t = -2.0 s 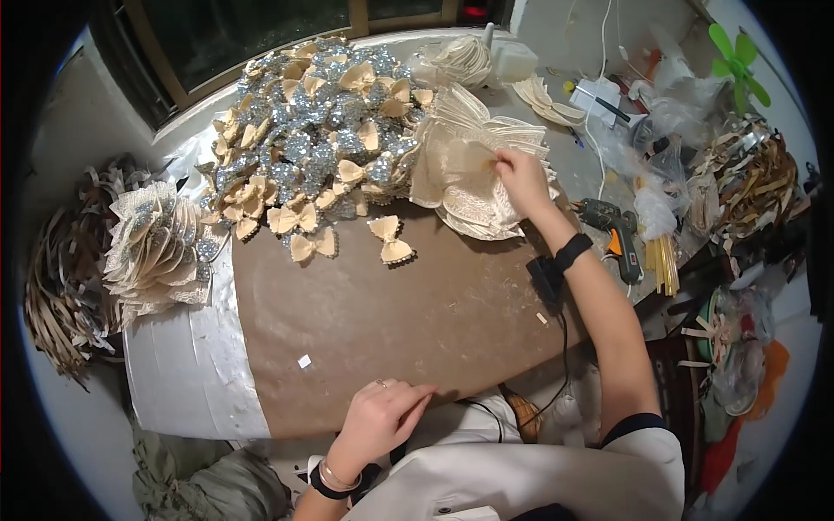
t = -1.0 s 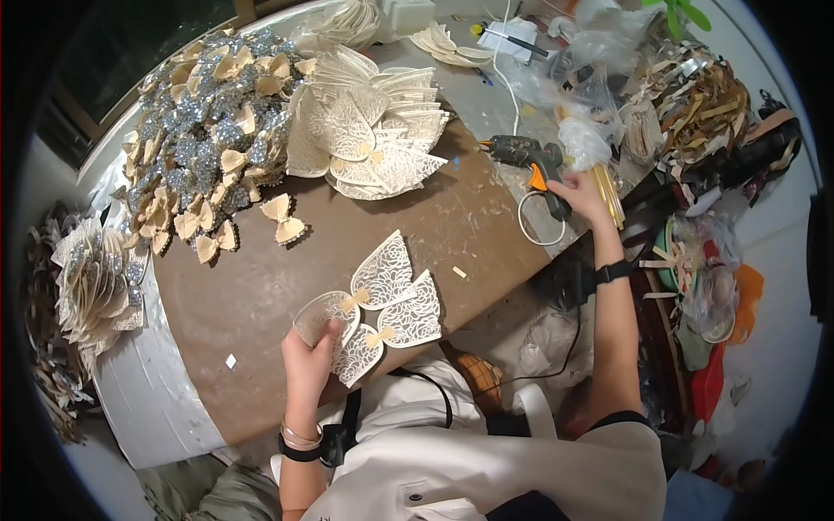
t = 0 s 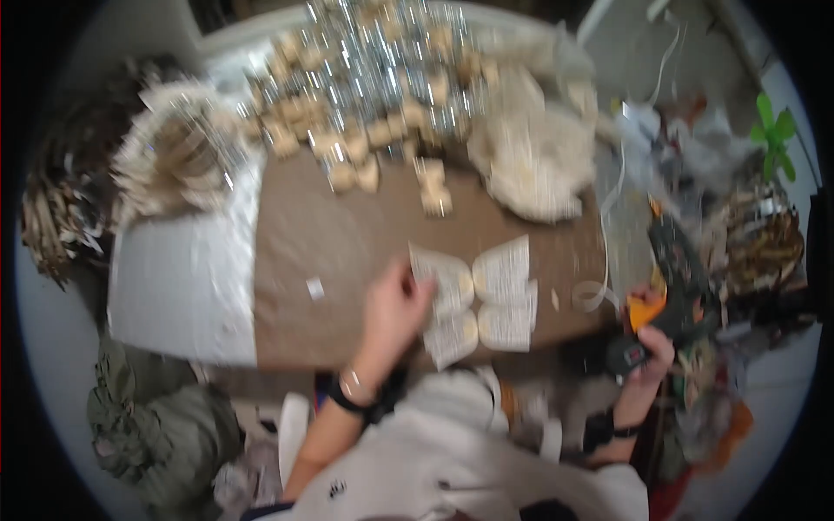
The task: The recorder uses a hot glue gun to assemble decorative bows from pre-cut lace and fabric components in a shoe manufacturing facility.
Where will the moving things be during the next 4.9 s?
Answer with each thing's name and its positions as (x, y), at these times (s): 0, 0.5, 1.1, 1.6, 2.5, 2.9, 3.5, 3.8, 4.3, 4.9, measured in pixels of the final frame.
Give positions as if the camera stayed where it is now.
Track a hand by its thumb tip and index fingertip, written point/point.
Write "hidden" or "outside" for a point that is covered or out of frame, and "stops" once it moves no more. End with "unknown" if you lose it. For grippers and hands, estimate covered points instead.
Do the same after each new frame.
dark hot glue gun with orange trigger: (675, 287) (536, 330) (519, 316) (538, 313) (557, 366) (529, 369) (546, 368) (544, 370) (621, 293) (607, 265)
left hand: (432, 282)/(415, 268) (415, 286)/(400, 263) unknown
right hand: (644, 332)/(650, 291) (533, 385)/(527, 359) (519, 367)/(517, 339) (533, 361)/(537, 348) (554, 423)/(547, 394) (522, 411)/(521, 400) (537, 407)/(545, 387) (539, 408)/(547, 389) (616, 327)/(606, 308) (635, 281)/(639, 276)

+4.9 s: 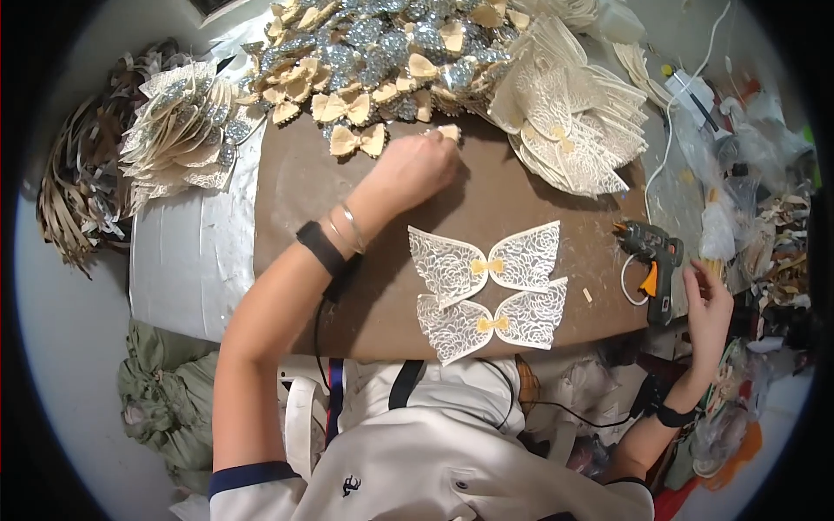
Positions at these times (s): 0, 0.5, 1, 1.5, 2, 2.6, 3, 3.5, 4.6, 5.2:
cream lace bow: (487, 266) (487, 266) (491, 269) (489, 268) (490, 270) (477, 250) (198, 270) (176, 270) stops
silver rhinestone bow with beige back: (446, 138) (488, 312) (491, 266) (490, 267) (490, 269) (481, 249) (199, 269) (177, 269) stops
silver rhinestone bow with beige back: (357, 139) (357, 139) (357, 139) (357, 139) (357, 139) (357, 139) (357, 139) (349, 142) (495, 325) (496, 323)
left hand: (451, 167)/(441, 153) (467, 311)/(467, 296) (475, 272)/(463, 238) (469, 269)/(454, 253) (473, 276)/(450, 280) (456, 252)/(426, 232) (210, 270)/(193, 277) (325, 165)/(332, 154) (485, 333)/(464, 319) (472, 333)/(453, 316)
right hand: (682, 280)/(688, 274) (517, 312)/(514, 288) (506, 266)/(518, 261) (507, 263)/(525, 258) (520, 262)/(534, 260) (564, 248)/(565, 239) (578, 244)/(584, 247) (459, 345)/(465, 328) (511, 328)/(524, 319) (514, 319)/(535, 313)

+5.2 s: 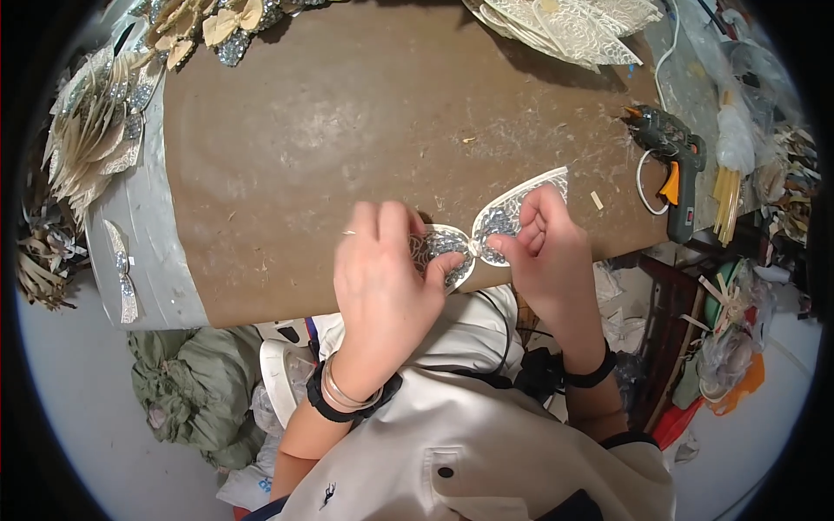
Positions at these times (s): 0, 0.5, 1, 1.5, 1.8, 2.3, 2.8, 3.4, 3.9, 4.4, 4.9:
dark hot glue gun with orange trigger: (674, 148) (674, 148) (674, 148) (674, 148) (674, 148) (674, 148) (674, 148) (687, 176) (747, 259) (667, 181) hidden
cream lace bow: (123, 271) (123, 271) (123, 271) (127, 284) (131, 262) (121, 258) (161, 178) stops
cream lace bow: (474, 246) (476, 245) (370, 192) (173, 144) stops
silver rhinestone bow with beige back: (123, 270) (123, 270) (123, 270) (126, 285) (132, 260) (121, 255) (161, 179) stops
silver rhinestone bow with beige back: (474, 246) (476, 246) (370, 194) (173, 145) stops
cream lace bow: hidden hidden hidden hidden hidden hidden hidden (525, 30) (466, 155) (459, 152) (459, 152)
cream lace bow: hidden hidden hidden hidden hidden hidden hidden hidden (462, 206) (458, 209) (439, 255)
cream lace bow: hidden hidden hidden hidden hidden hidden outside (548, 1) (510, 178) (504, 180) (546, 8)
left hand: (444, 262)/(413, 243) (450, 248)/(424, 206) (364, 214)/(331, 193) (142, 201)/(118, 203) (145, 262)/(130, 261) (134, 259)/(116, 245) (273, 76)/(271, 16) (464, 22)/(503, 2) (448, 248)/(462, 205) (378, 194)/(333, 133) (386, 207)/(330, 125)
right hand: (498, 237)/(526, 226) (502, 235)/(530, 235) (553, 217)/(578, 193) (540, 191)/(553, 164) (525, 181)/(531, 159) (545, 194)/(549, 178) (708, 193)/(720, 189) (670, 221)/(680, 201) (689, 319)/(716, 245) (620, 232)/(635, 176) (761, 114)/(769, 77)

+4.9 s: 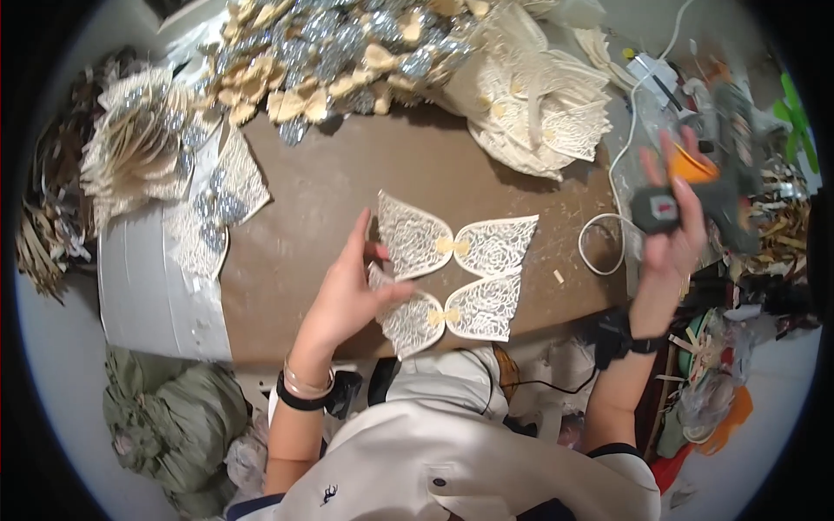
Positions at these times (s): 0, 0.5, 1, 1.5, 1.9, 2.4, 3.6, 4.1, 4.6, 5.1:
dark hot glue gun with orange trigger: (719, 172) (537, 299) (502, 271) (525, 267) (521, 276) (524, 348) (562, 323) (607, 286) (601, 251) (602, 242)
cream lace bow: (452, 245) (422, 239) stops
left hand: (405, 279)/(368, 212) (368, 258)/(335, 224) (371, 262)/(339, 227) (371, 262)/(335, 226) (373, 266)/(328, 226) (379, 304)/(332, 251) (333, 324)/(300, 268) (59, 241)/(93, 187) (318, 147)/(302, 102) (286, 123)/(298, 126)
right hand: (679, 186)/(693, 152) (522, 366)/(515, 314) (489, 325)/(491, 307) (508, 319)/(515, 308) (512, 331)/(517, 311) (519, 400)/(514, 369) (551, 375)/(549, 344) (610, 320)/(596, 292) (610, 272)/(601, 260) (569, 290)/(554, 254)

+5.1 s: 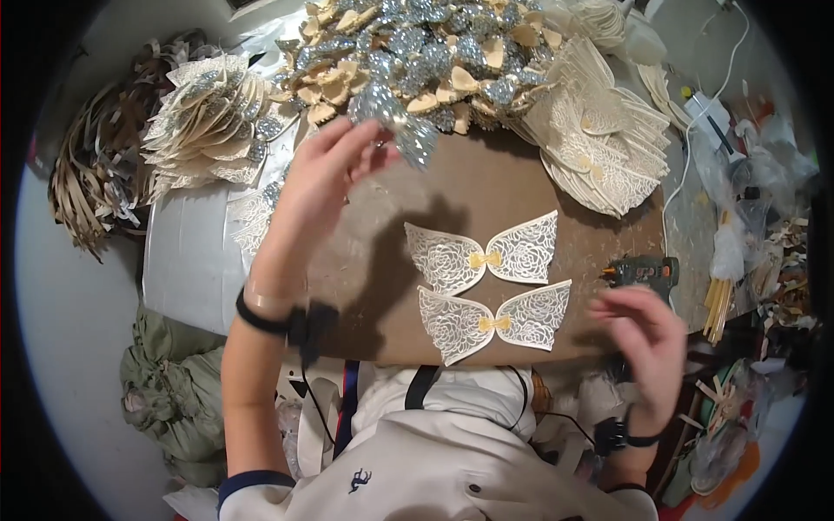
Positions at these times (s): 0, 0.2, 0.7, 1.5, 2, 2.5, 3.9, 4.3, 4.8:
cream lace bow: (485, 259) (485, 259) (485, 259) (485, 260) (486, 262) (473, 250) (303, 236) stops
silver rhinestone bow with beige back: (394, 125) (482, 286) (502, 277) (485, 263) (487, 265) (475, 249) (301, 236) stops
silver rhinestone bow with beige back: hidden (387, 128) (387, 128) (387, 128) (387, 128) (387, 128) (436, 191) (487, 403) (503, 338)
left hand: (375, 129)/(385, 133) (454, 306)/(463, 284) (473, 288)/(463, 268) (464, 259)/(450, 233) (452, 258)/(432, 212) (449, 251)/(430, 226) (413, 217)/(421, 187) (466, 432)/(471, 383) (486, 351)/(481, 329)
right hand: (617, 322)/(608, 287) (520, 330)/(498, 294) (518, 273)/(528, 267) (504, 252)/(524, 256) (505, 257)/(528, 264) (521, 249)/(543, 256) (537, 333)/(518, 319) (507, 416)/(508, 391) (516, 347)/(525, 331)

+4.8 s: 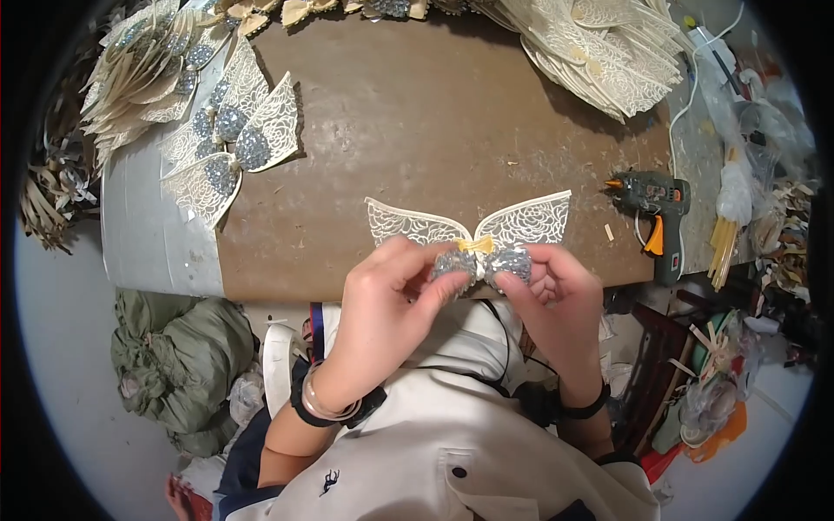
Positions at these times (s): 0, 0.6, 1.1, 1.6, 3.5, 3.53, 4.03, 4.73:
cream lace bow: (474, 244) (473, 249) (474, 246) (471, 242) (239, 202) stops
cream lace bow: (586, 61) (586, 61) (586, 61) (586, 61) (586, 61) (586, 61) (594, 64) (632, 49)
silver rhinestone bow with beige back: (481, 266) (473, 245) (474, 245) (470, 242) (239, 202) stops
left hand: (460, 282)/(453, 253) (455, 252)/(432, 229) (447, 246)/(416, 196) (445, 238)/(419, 195) unknown
right hand: (501, 277)/(510, 256) (494, 249)/(509, 234) (499, 243)/(530, 253) (508, 242)/(522, 247) (597, 145)/(606, 123) (613, 123)/(622, 98) (584, 87)/(602, 52) (631, 38)/(616, 34)

